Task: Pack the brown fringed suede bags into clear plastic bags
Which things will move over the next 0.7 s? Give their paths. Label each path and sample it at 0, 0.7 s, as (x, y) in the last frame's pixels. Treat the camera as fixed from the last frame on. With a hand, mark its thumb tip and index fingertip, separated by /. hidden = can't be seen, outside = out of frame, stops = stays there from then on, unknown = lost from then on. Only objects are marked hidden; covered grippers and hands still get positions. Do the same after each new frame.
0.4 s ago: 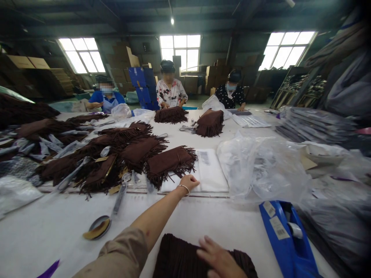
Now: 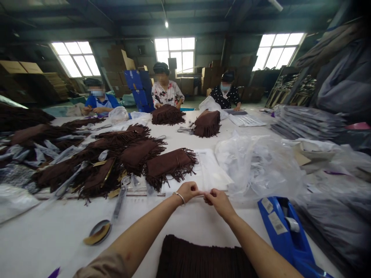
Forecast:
clear plastic bag: (197, 173) (205, 201)
left hand: (204, 194)/(197, 195) (215, 191)/(209, 192)
right hand: (204, 191)/(207, 198) (220, 214)/(214, 201)

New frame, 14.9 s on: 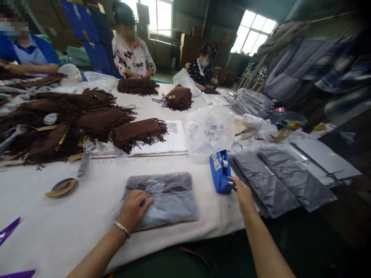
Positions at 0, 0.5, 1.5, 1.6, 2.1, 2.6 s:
left hand: (152, 201)/(147, 204) (151, 201)/(147, 205) (149, 200)/(145, 205) (149, 199)/(146, 204) (147, 201)/(144, 204) (127, 203)/(124, 209)
right hand: (240, 179)/(234, 178) (241, 180)/(236, 177) (168, 195)/(159, 179) (169, 192)/(161, 176) (170, 183)/(168, 169) (124, 203)/(134, 203)

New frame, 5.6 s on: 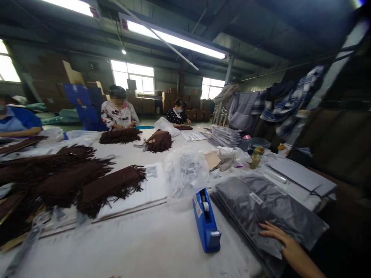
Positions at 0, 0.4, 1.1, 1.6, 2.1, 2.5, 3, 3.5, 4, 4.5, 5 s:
brown fringed suede bag: (270, 208) hidden hidden hidden hidden (201, 224) stops
clear plastic bag: (270, 208) hidden hidden hidden hidden (201, 224) stops
brown fringed suede bag: outside outside outside outside (17, 213) outside (119, 225) outside outside outside outside

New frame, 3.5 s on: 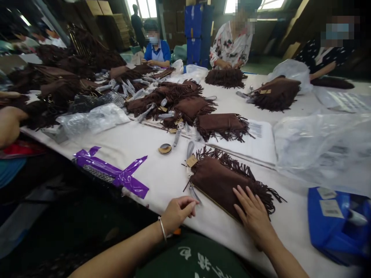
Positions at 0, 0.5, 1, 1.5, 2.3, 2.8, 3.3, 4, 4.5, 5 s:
brown fringed suede bag: (227, 185) (234, 192) (230, 191) (229, 191) (228, 195) (235, 198) (237, 195) (222, 190) (241, 194) (239, 193)
left hand: (196, 204)/(199, 204) (206, 205)/(207, 198) (196, 165)/(193, 160) (165, 184)/(164, 184) (167, 183)/(165, 183) (212, 186)/(212, 184) (187, 202)/(191, 205) (187, 169)/(198, 170) (218, 192)/(217, 176) (249, 228)/(263, 217)
right hand: (237, 207)/(236, 191) (209, 207)/(206, 189) (208, 197)/(199, 184) (209, 204)/(204, 192) (201, 207)/(189, 194) (220, 188)/(221, 178) (208, 210)/(201, 190) (215, 212)/(200, 196) (229, 218)/(227, 200) (296, 250)/(273, 238)

